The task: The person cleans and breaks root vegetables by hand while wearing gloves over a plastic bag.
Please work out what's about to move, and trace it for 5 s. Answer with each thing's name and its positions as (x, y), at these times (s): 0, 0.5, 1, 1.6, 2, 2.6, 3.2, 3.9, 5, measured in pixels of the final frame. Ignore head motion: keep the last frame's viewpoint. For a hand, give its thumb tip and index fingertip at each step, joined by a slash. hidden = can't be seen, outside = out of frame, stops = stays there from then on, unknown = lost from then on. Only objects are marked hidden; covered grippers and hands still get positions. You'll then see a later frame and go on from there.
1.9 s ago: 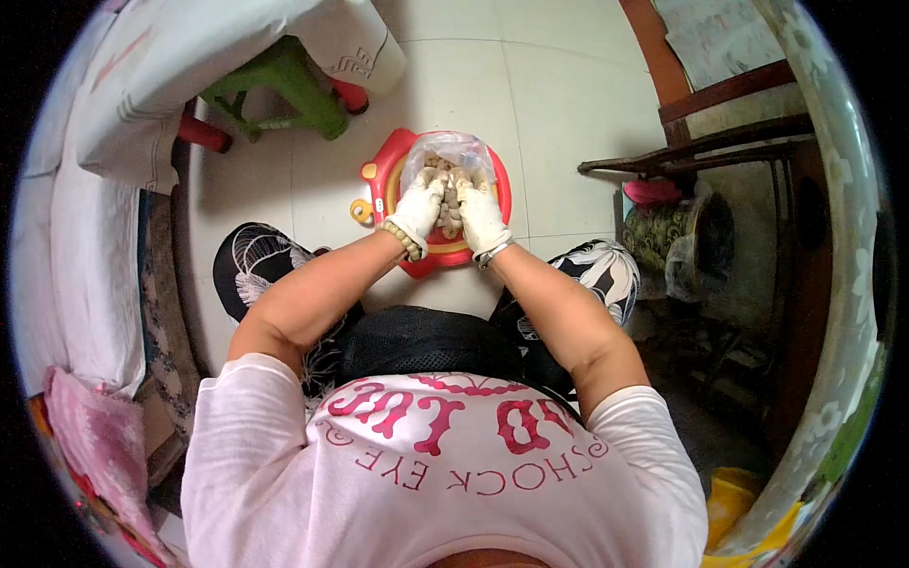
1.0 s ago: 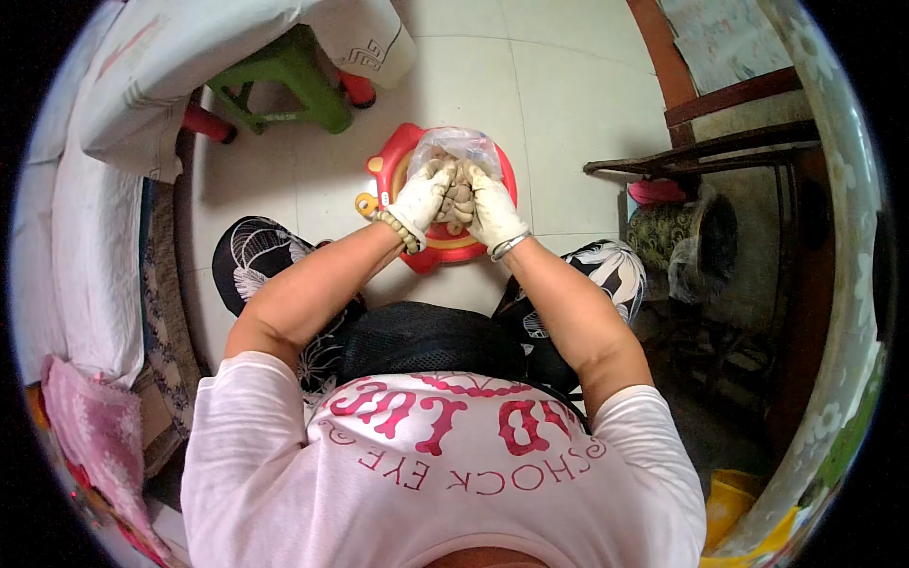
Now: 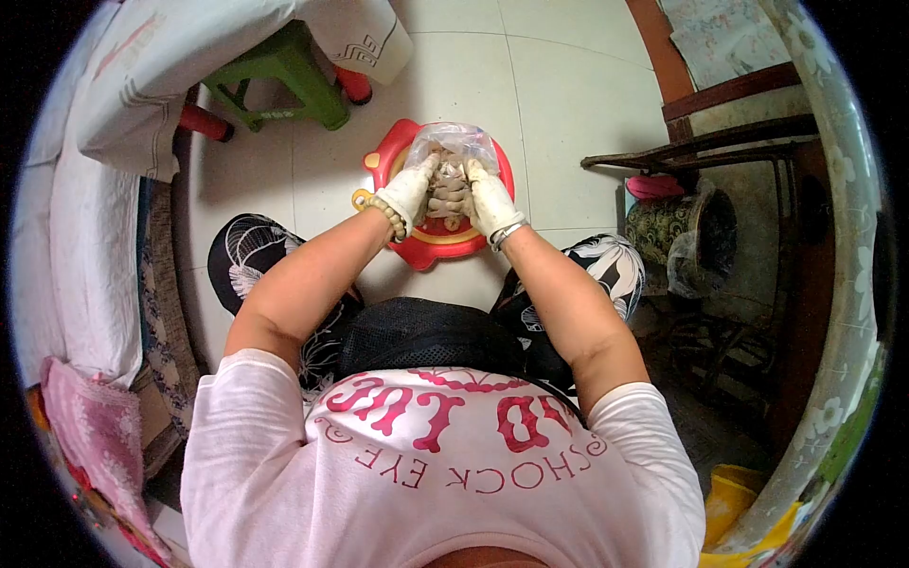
left hand: (441, 161)/(457, 168) (439, 167)/(442, 163) (434, 154)/(448, 158) (443, 173)/(448, 160) (444, 177)/(446, 168) (445, 168)/(450, 169) (436, 166)/(450, 167) (446, 196)/(431, 194) (424, 222)/(431, 210)
right hand: (470, 159)/(449, 165) (473, 153)/(442, 170) (473, 152)/(445, 162) (440, 178)/(445, 170) (452, 184)/(450, 178) (450, 174)/(448, 172) (457, 167)/(449, 166) (456, 170)/(459, 158) (473, 154)/(461, 154)

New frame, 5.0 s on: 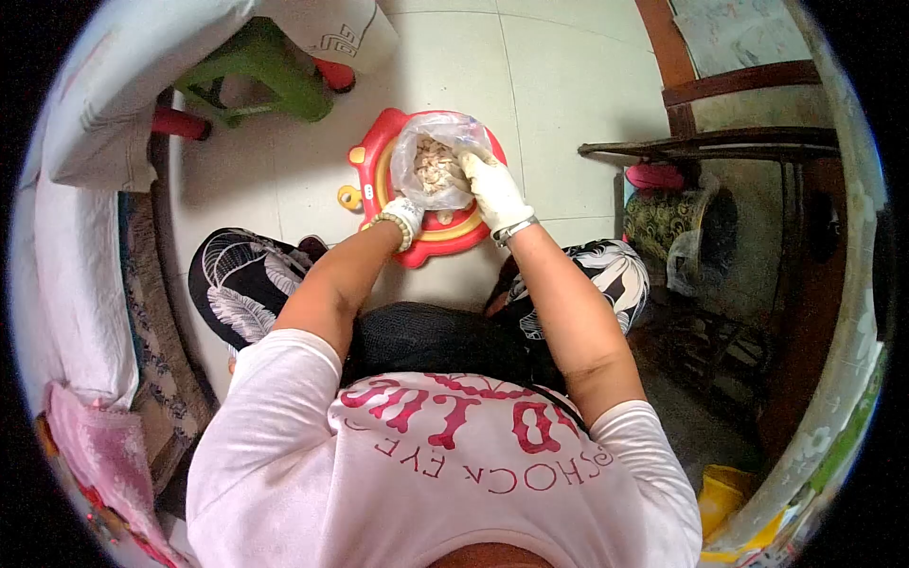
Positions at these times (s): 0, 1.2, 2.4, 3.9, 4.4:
left hand: (415, 215)/(422, 203) (432, 161)/(432, 170) (429, 160)/(449, 186) (438, 167)/(443, 166) (438, 176)/(438, 166)
right hand: (465, 150)/(452, 148) (441, 169)/(433, 169) (433, 175)/(426, 177) (454, 157)/(444, 159) (449, 163)/(439, 165)

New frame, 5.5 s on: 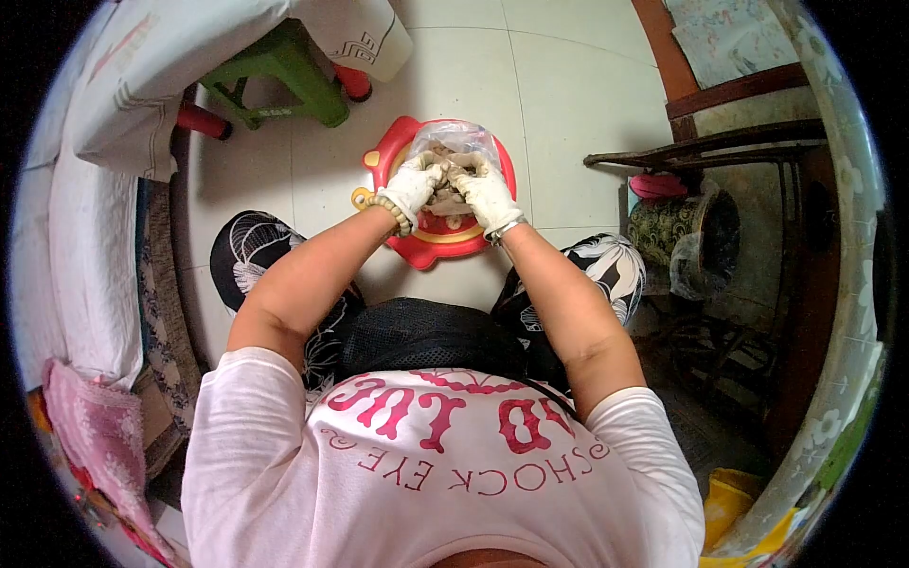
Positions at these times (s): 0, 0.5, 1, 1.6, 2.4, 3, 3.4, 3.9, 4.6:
left hand: (446, 166)/(449, 167) (439, 158)/(447, 159) (449, 163)/(453, 166) (439, 158)/(445, 166) (431, 153)/(440, 162) (446, 171)/(459, 161) (442, 169)/(448, 163) (437, 161)/(444, 157) (440, 158)/(443, 156)
right hand: (449, 166)/(448, 162) (450, 168)/(445, 159) (456, 168)/(451, 157) (451, 165)/(447, 162) (467, 163)/(456, 157) (467, 162)/(460, 151) (458, 167)/(452, 165) (446, 171)/(441, 174) (458, 161)/(453, 161)

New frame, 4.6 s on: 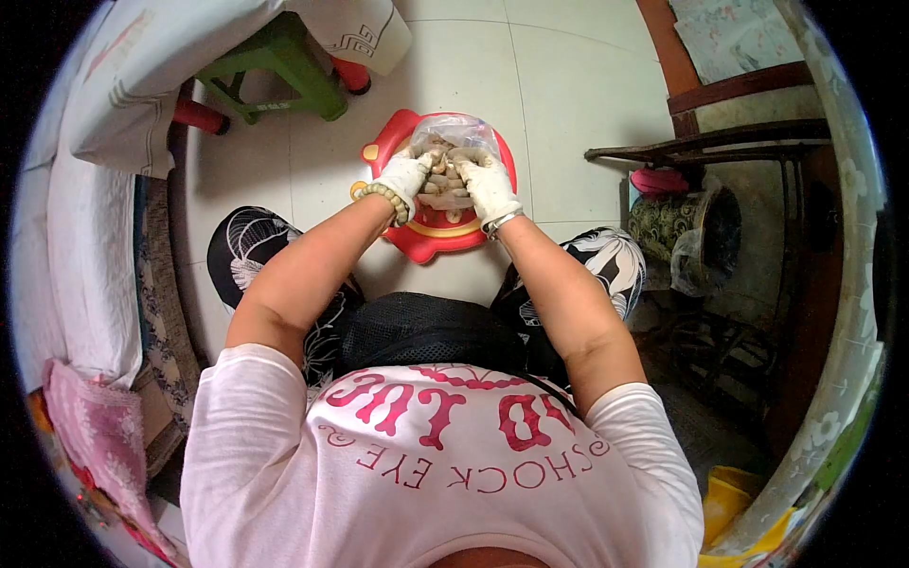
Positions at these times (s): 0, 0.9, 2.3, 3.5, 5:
right hand: (458, 154)/(453, 154) (449, 155)/(444, 154) (452, 154)/(450, 158) (466, 151)/(449, 159) (437, 153)/(436, 160)

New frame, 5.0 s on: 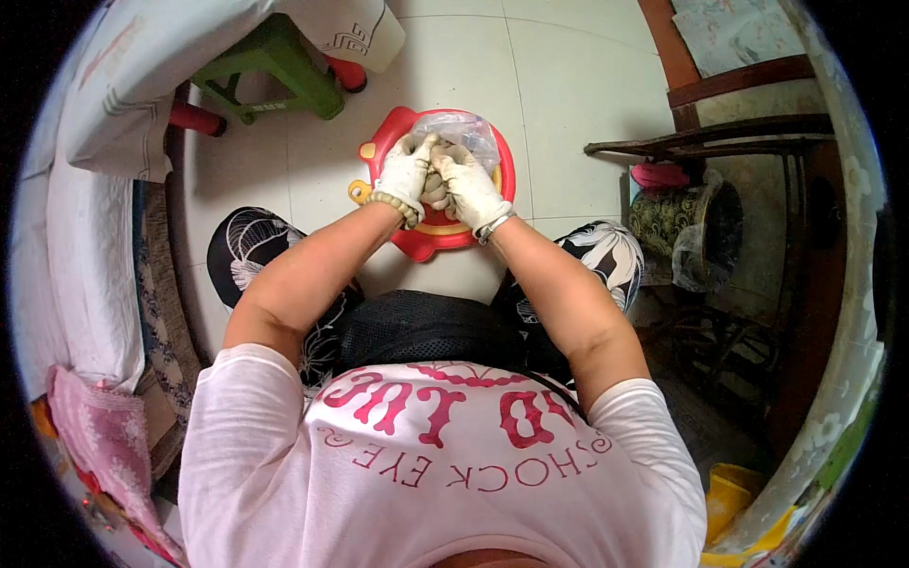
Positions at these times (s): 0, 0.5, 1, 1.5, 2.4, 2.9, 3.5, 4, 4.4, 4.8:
small brown root vegetable piece: (438, 155) (443, 158) (454, 154) (454, 150) (449, 154) (446, 151) (450, 148) stops
left hand: (438, 136)/(436, 142) (433, 135)/(440, 144) (453, 148)/(454, 145) (448, 144)/(458, 138) (433, 137)/(451, 142) (440, 142)/(445, 142) (446, 142)/(443, 146) (453, 155)/(442, 147) (447, 147)/(453, 149) (454, 147)/(452, 144)
right hand: (436, 150)/(435, 157) (443, 152)/(434, 156) (460, 146)/(450, 152) (473, 142)/(459, 149) (478, 139)/(460, 149) (456, 148)/(454, 143) (455, 143)/(454, 147) (458, 155)/(451, 149) (469, 143)/(453, 150) (461, 144)/(456, 155)

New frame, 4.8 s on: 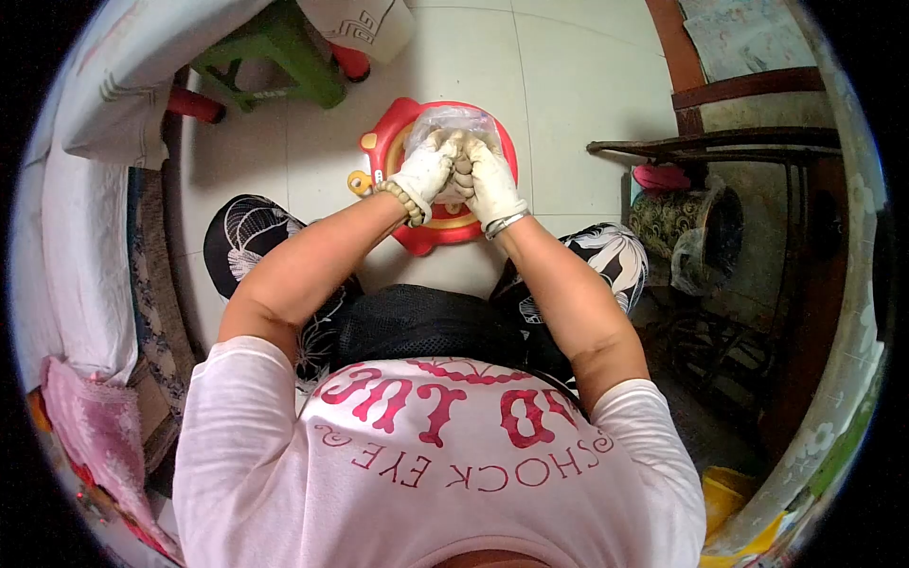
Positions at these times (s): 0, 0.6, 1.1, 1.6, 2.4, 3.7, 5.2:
left hand: (462, 139)/(459, 137) (449, 136)/(459, 141) (448, 150)/(451, 143) (444, 141)/(445, 125) (443, 129)/(446, 126) (453, 144)/(461, 136) (446, 139)/(451, 137)
right hand: (470, 137)/(464, 148) (483, 132)/(466, 139) (476, 133)/(466, 139) (434, 195)/(436, 196) (434, 199)/(429, 173) (473, 142)/(464, 132) (461, 149)/(465, 131)

